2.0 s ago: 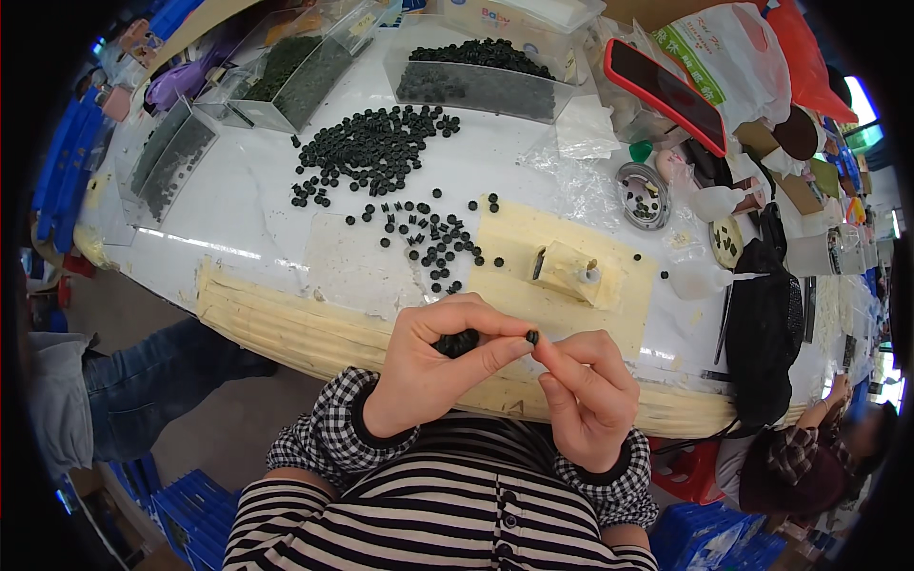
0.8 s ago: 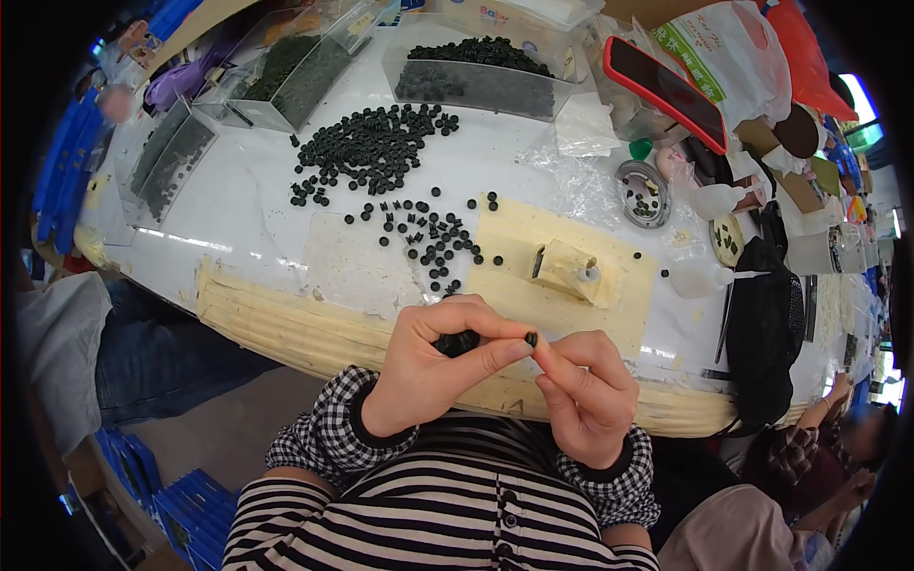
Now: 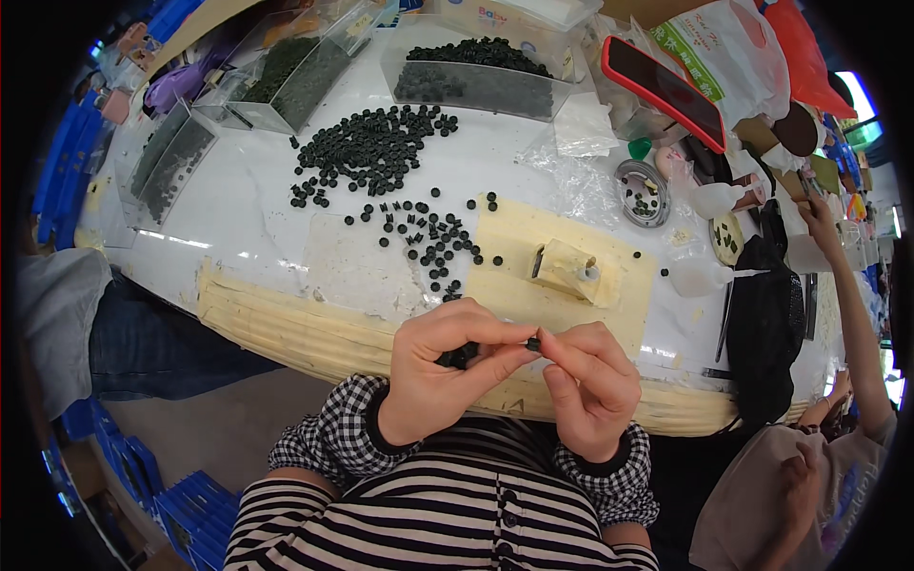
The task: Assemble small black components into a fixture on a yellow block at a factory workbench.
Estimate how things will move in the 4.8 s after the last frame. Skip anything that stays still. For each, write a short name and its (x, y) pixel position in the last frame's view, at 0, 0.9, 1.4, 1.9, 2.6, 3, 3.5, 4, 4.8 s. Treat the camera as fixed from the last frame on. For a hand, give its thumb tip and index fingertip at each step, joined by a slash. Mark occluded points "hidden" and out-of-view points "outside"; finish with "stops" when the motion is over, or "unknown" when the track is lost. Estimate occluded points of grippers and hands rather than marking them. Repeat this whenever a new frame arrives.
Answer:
handful of small black components: (457, 354) (460, 356) (458, 351) (433, 326) (399, 292) (467, 327) (488, 350) (473, 339) (473, 337)
small black wheel: (533, 344) (533, 336) (531, 335) (531, 335) (444, 306) stops

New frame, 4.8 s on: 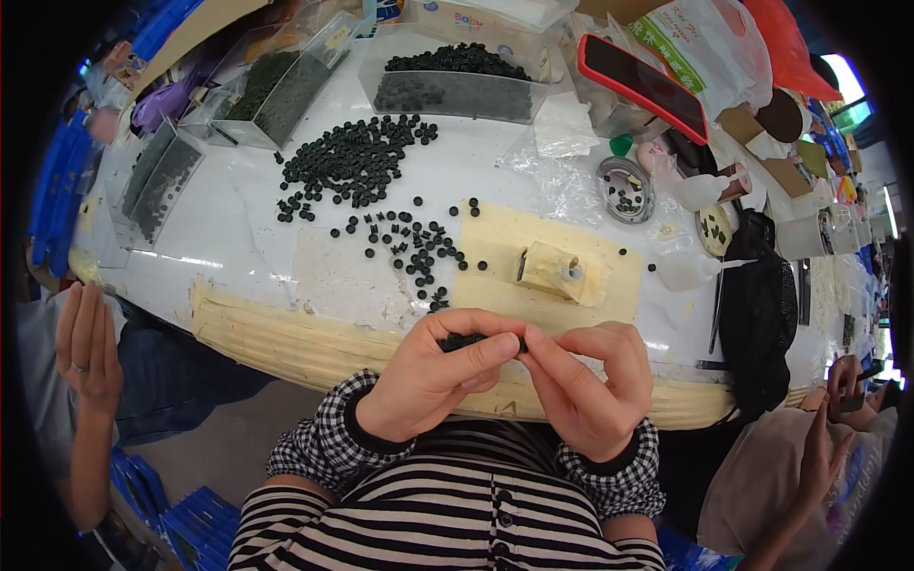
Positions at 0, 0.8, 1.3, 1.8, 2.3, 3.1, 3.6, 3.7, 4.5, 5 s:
handful of small black components: (461, 343) (461, 349) (456, 348) (379, 347) (369, 353) (348, 354) (349, 353) (348, 353) (353, 353) (355, 353)
small black wheel: (521, 344) (515, 358) (517, 353) (421, 300) (419, 374) (373, 317) (369, 315) (368, 314) (379, 314) (385, 314)
left hand: (505, 338)/(529, 327) (501, 349)/(522, 349) (499, 340)/(526, 348) (410, 304)/(441, 303) (399, 354)/(430, 360) (353, 310)/(384, 311) (349, 309)/(376, 310) (349, 308)/(374, 310) (358, 309)/(387, 305) (364, 307)/(385, 314)
right hand: (537, 357)/(536, 330) (522, 370)/(534, 348) (526, 370)/(537, 348) (524, 351)/(530, 334) (477, 330)/(479, 318) (467, 317)/(467, 311) (477, 337)/(489, 314) (483, 340)/(498, 317) (466, 341)/(475, 329) (466, 341)/(482, 340)

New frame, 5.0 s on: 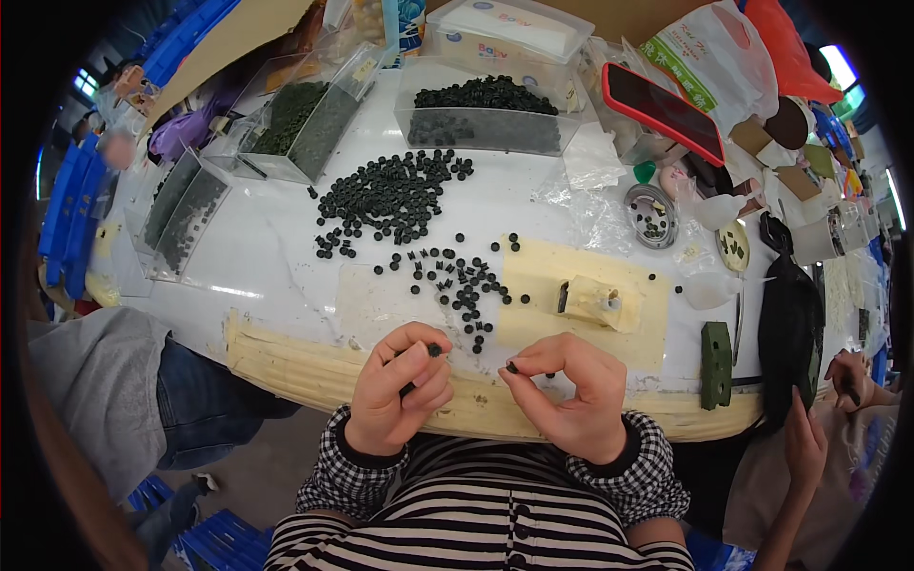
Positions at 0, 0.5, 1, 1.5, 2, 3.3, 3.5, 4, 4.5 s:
handful of small black components: (407, 388) (406, 389) (405, 389) (407, 389) (406, 390) (397, 390) (400, 388) (414, 392) (427, 365)
small black wheel: (434, 350) (433, 351) (432, 351) (432, 352) (431, 351) (407, 351) (411, 349) (435, 356) (471, 360)
small black wheel: (511, 367) (508, 370) (515, 373) (510, 373) (512, 377) (643, 481) (640, 480) (634, 480) (508, 386)
right hand: (512, 372)/(528, 370) (508, 376)/(528, 378) (512, 376)/(528, 374) (509, 378)/(523, 368) (510, 379)/(528, 381) (647, 488)/(656, 480) (645, 485)/(654, 478) (634, 482)/(645, 471) (510, 395)/(518, 381)

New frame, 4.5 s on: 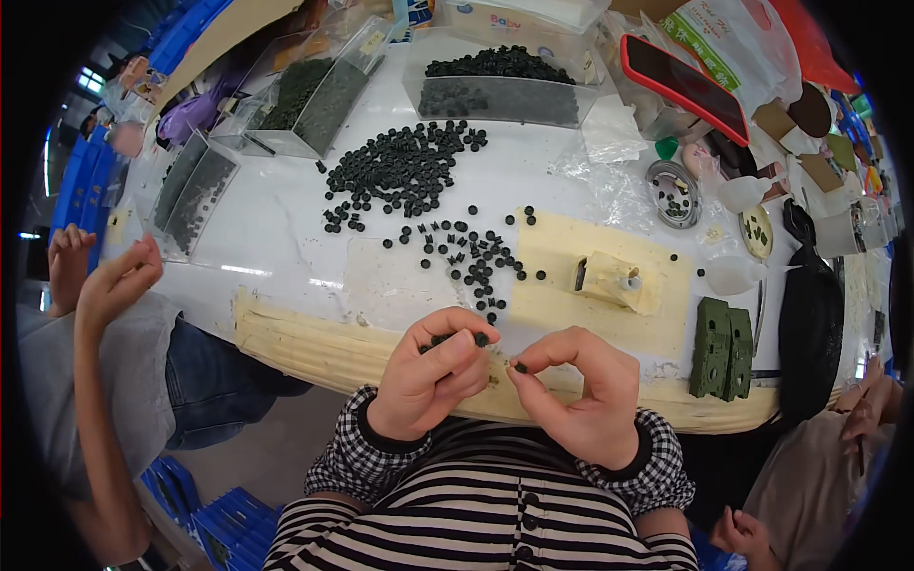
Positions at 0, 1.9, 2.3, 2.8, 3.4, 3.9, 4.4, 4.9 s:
handful of small black components: (436, 343) hidden (435, 342) (434, 342) (434, 342) (498, 351) (509, 355) (496, 360)
small black wheel: (481, 338) hidden (479, 339) (478, 339) (478, 338) (556, 350) (581, 348) (570, 335)
small black wheel: (520, 367) hidden (536, 349) (536, 353) hidden hidden hidden hidden

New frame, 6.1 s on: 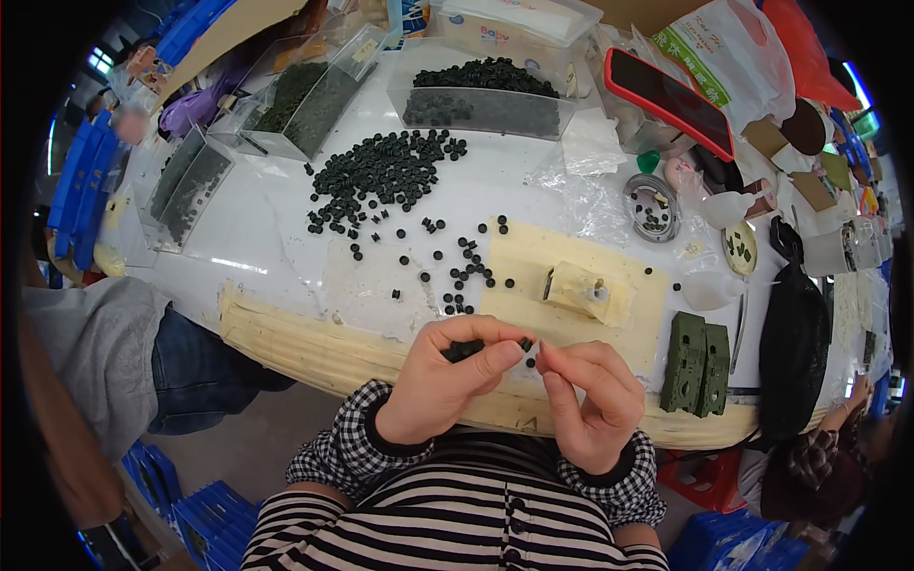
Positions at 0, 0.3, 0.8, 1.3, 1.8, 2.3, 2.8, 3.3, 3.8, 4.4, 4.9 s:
left hand: (511, 349)/(526, 337) (508, 353)/(531, 344) (521, 364)/(529, 337) (499, 346)/(523, 338) (514, 358)/(516, 331) (505, 347)/(525, 338) (498, 335)/(526, 333) (503, 343)/(529, 337) (504, 344)/(530, 337) (512, 360)/(515, 336) (516, 357)/(520, 331)
right hand: (545, 372)/(545, 346) (552, 373)/(555, 347) (541, 375)/(544, 349) (615, 317)/(624, 294) (534, 372)/(534, 337) (555, 363)/(561, 325) (621, 301)/(637, 289) (570, 336)/(579, 328) (563, 337)/(573, 329) (611, 289)/(627, 284) (539, 377)/(539, 342)

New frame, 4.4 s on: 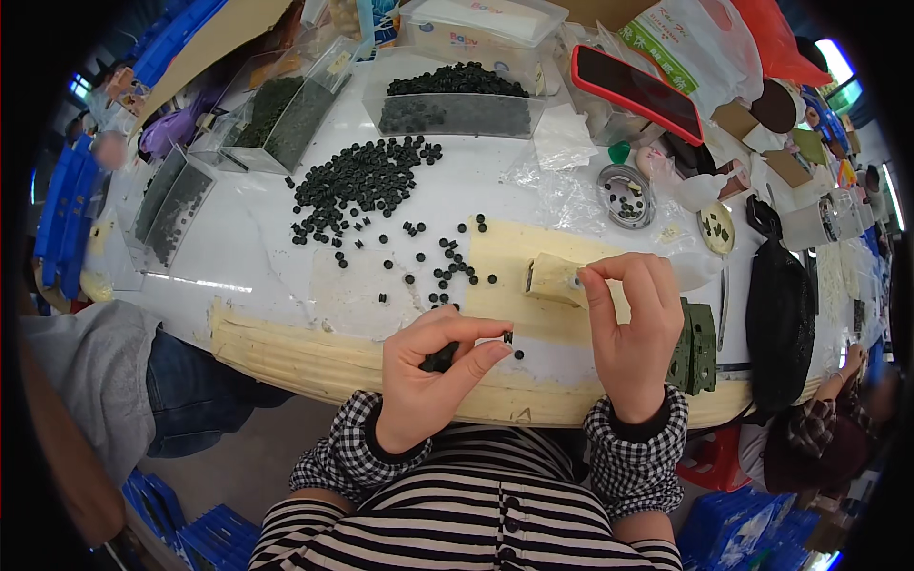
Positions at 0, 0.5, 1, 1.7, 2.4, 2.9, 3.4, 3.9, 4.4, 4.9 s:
right hand: (590, 276)/(605, 270) (528, 367)/(524, 331) (521, 366)/(518, 331) stops

